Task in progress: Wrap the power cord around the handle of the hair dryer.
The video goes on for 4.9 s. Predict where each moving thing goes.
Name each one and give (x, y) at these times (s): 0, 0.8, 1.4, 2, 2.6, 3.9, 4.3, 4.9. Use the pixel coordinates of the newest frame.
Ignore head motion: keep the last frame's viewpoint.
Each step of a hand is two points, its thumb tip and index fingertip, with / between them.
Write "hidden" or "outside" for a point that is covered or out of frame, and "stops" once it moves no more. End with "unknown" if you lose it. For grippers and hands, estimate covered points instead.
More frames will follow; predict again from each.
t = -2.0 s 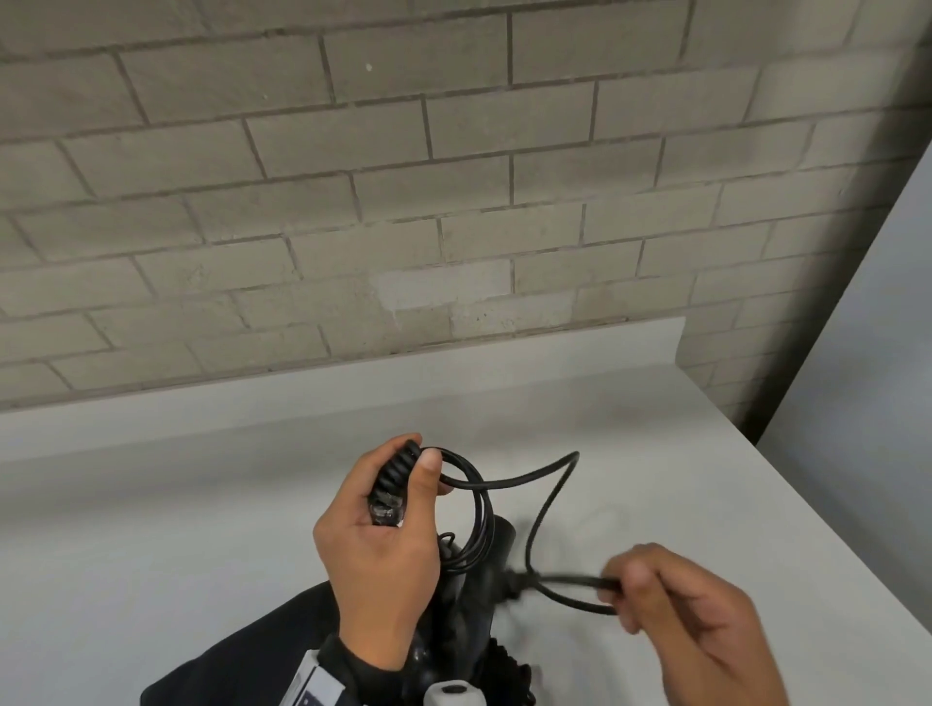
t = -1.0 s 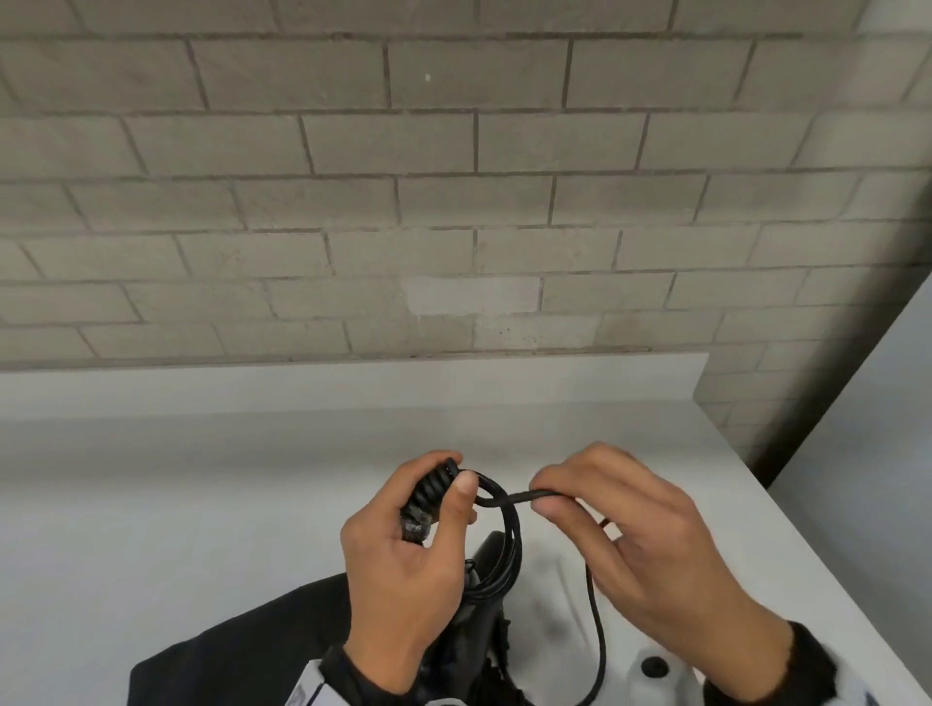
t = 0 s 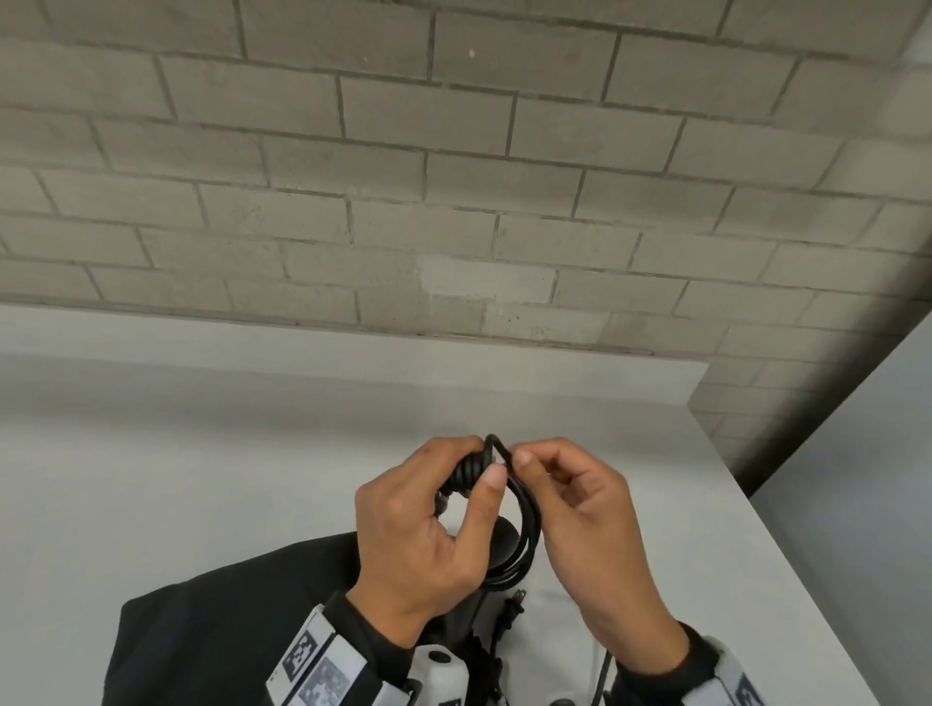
black hair dryer with coiled power cord: (507, 568) (477, 545) (475, 544) (476, 547) (468, 546) (465, 552) (478, 563) (473, 552)
left hand: (494, 459)/(496, 454) (476, 440)/(488, 442) (467, 427)/(477, 448) (483, 452)/(475, 415) (463, 438)/(462, 420) (452, 442)/(444, 428) (470, 457)/(464, 435) (459, 446)/(454, 430)
right hand: (520, 447)/(501, 460) (489, 500)/(517, 458) (482, 488)/(476, 502) (534, 439)/(516, 471) (456, 569)/(468, 518) (507, 540)/(495, 539) (528, 554)/(536, 543) (505, 545)/(504, 534)

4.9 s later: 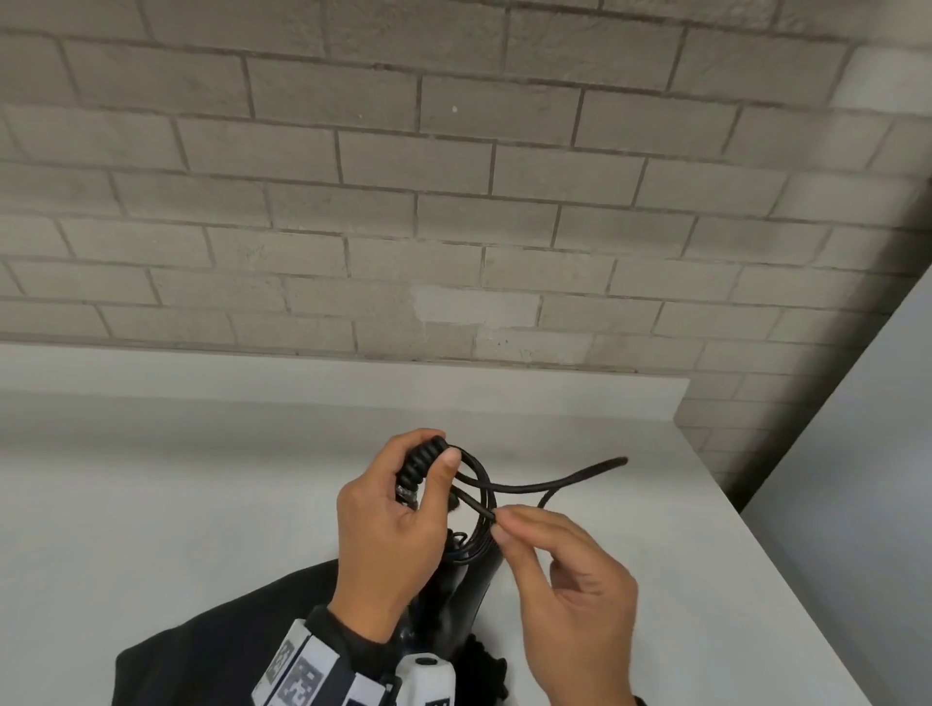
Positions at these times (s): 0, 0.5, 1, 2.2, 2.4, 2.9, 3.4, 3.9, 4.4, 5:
black hair dryer with coiled power cord: (466, 550) (439, 541) (475, 557) (499, 581) (487, 581) (480, 575) (468, 563) (476, 564) (471, 564) (484, 568)
left hand: (451, 455)/(446, 441) (415, 443)/(414, 434) (459, 462)/(454, 449) (488, 511)/(487, 485) (474, 498)/(475, 478) (482, 477)/(479, 463) (463, 467)/(465, 458) (471, 471)/(475, 436) (462, 468)/(465, 450) (463, 471)/(464, 460)
right hand: (496, 543)/(493, 529) (599, 626)/(595, 625) (523, 559)/(549, 495) (494, 461)/(481, 475) (474, 534)/(482, 497) (484, 520)/(481, 518) (474, 510)/(479, 485) (499, 483)/(499, 493) (483, 560)/(481, 550) (590, 566)/(525, 556)

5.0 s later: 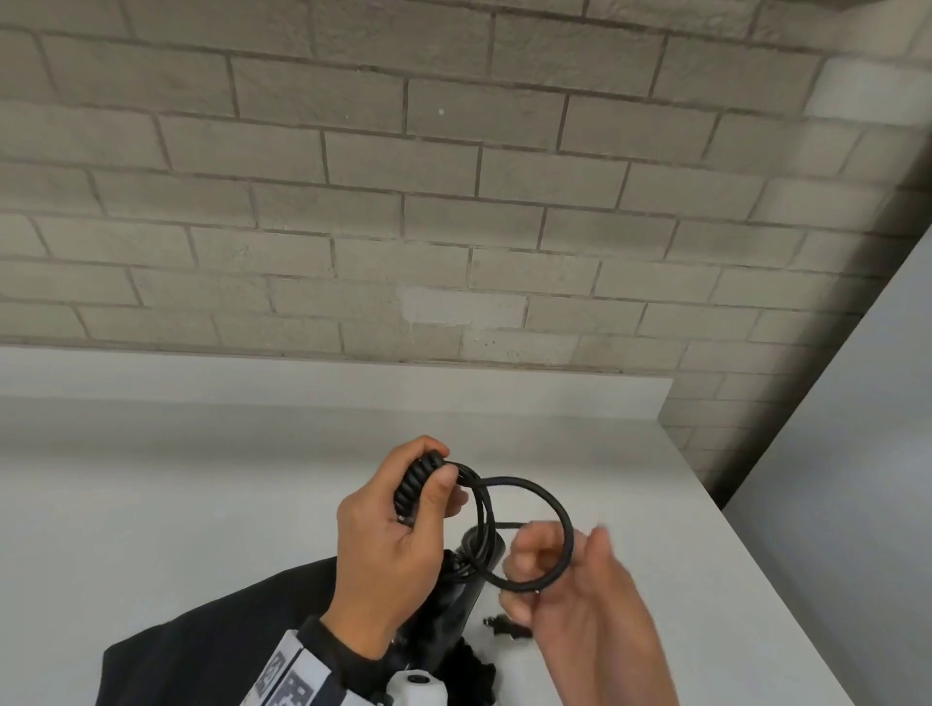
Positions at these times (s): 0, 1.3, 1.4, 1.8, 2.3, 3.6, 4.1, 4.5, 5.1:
black hair dryer with coiled power cord: (469, 565) (449, 552) (445, 549) (426, 541) (431, 544) (489, 579) (463, 566) (462, 548) (463, 550)
left hand: (449, 469)/(450, 458) (432, 462)/(430, 442) (428, 461)/(426, 445) (399, 444)/(398, 436) (410, 457)/(411, 442) (493, 505)/(480, 487) (462, 470)/(455, 458) (462, 460)/(461, 444) (460, 465)/(447, 434)
right hand: (572, 560)/(509, 552) (449, 604)/(443, 585) (456, 587)/(438, 582) (565, 588)/(540, 577) (620, 588)/(587, 566) (490, 447)/(484, 438) (458, 544)/(462, 500) (468, 520)/(492, 477) (463, 517)/(464, 468)

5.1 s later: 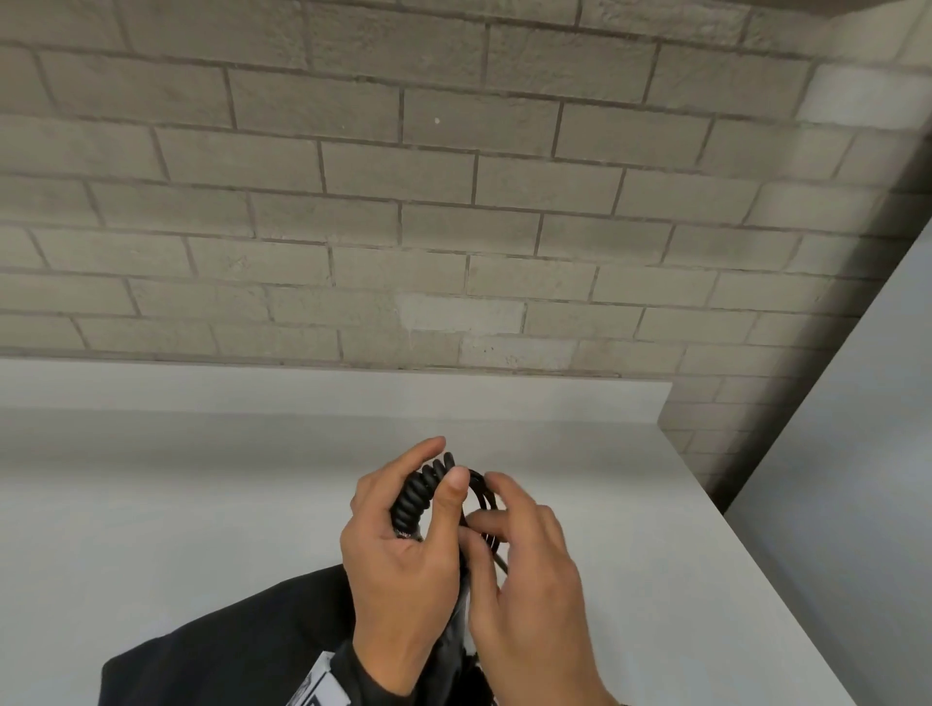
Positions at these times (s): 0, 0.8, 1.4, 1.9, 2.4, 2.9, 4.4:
black hair dryer with coiled power cord: (463, 560) (466, 565) (462, 569) (466, 570) (466, 570) (458, 557) (476, 582)
left hand: (459, 475)/(446, 443) (455, 473)/(451, 456) (453, 473)/(448, 453) (452, 476)/(448, 452) (453, 475)/(446, 454) (446, 472)/(438, 449) (494, 523)/(471, 476)
right hand: (463, 526)/(463, 478) (506, 502)/(491, 483) (531, 531)/(518, 521) (585, 523)/(616, 495) (501, 573)/(488, 563) (530, 653)/(521, 620) (523, 477)/(508, 472)

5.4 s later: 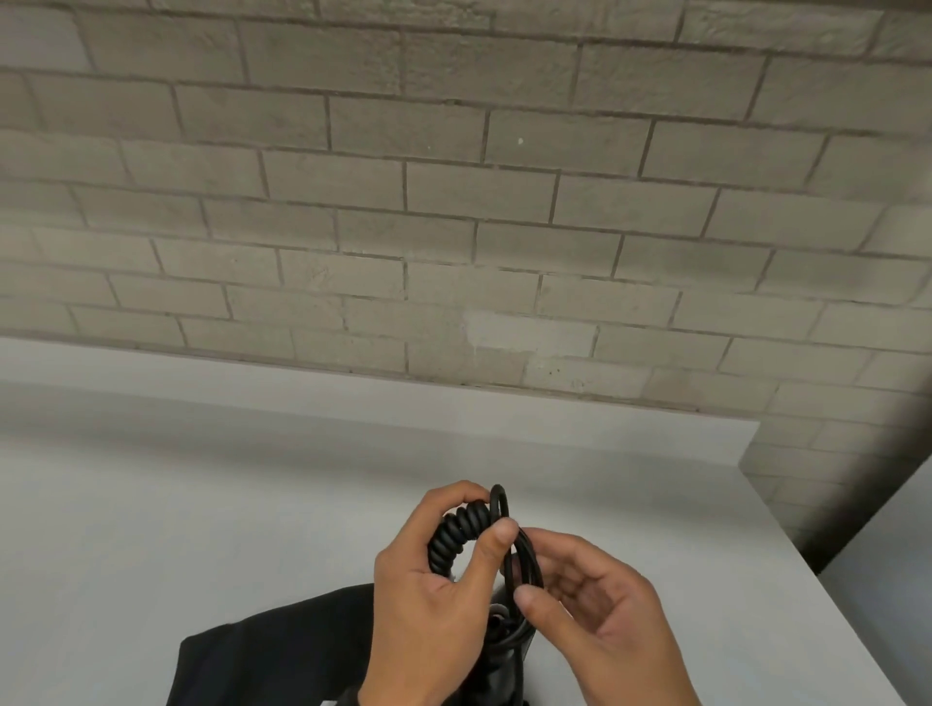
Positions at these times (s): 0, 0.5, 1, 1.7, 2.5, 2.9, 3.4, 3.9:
black hair dryer with coiled power cord: (505, 626) (506, 620) (530, 616) (510, 589) (486, 575) (496, 579) (484, 580) (494, 591)
left hand: (522, 530)/(506, 510) (519, 535)/(494, 506) (541, 540)/(515, 490) (504, 483)/(491, 466) (472, 487)/(461, 461) (494, 496)/(482, 468) (480, 489)/(469, 466) (496, 499)/(487, 474)
right hand: (511, 601)/(513, 540) (490, 597)/(500, 544) (520, 563)/(533, 519) (592, 500)/(555, 481) (654, 514)/(615, 515) (606, 547)/(630, 526) (605, 567)/(586, 571) (597, 613)/(600, 614)

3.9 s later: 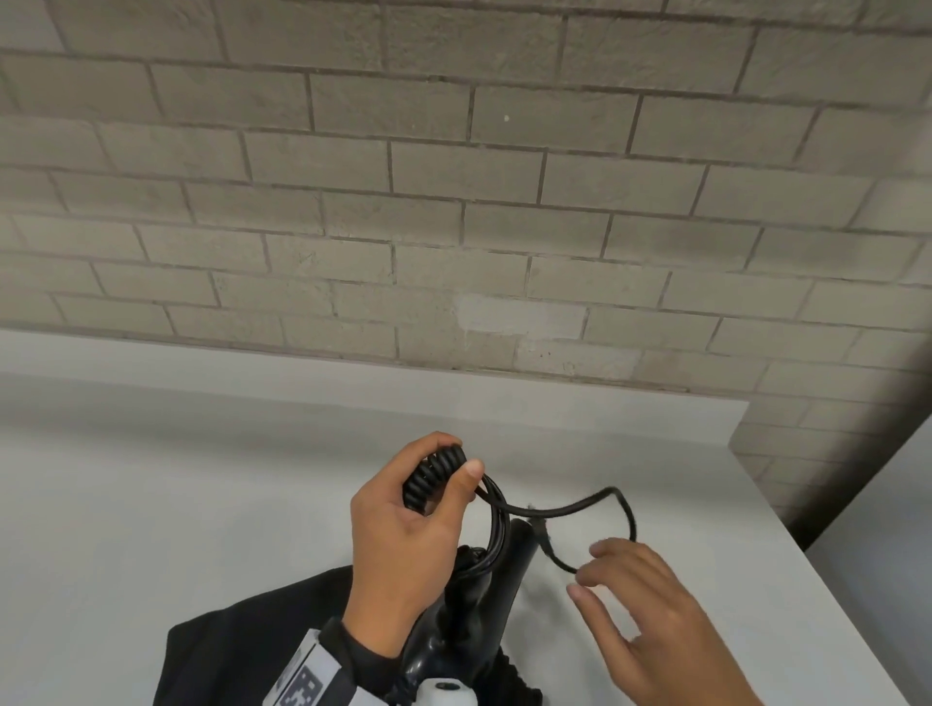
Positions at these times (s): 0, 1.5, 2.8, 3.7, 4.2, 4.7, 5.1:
black hair dryer with coiled power cord: (478, 565) (482, 589) (491, 603) (476, 608) (474, 613) (471, 618) (469, 621)
left hand: (478, 474)/(470, 450) (489, 503)/(476, 465) (502, 515)/(491, 482) (511, 514)/(491, 479) unknown
right hand: (581, 585)/(584, 586) (515, 568)/(505, 575) (553, 528)/(548, 495) (490, 636)/(521, 599) unknown

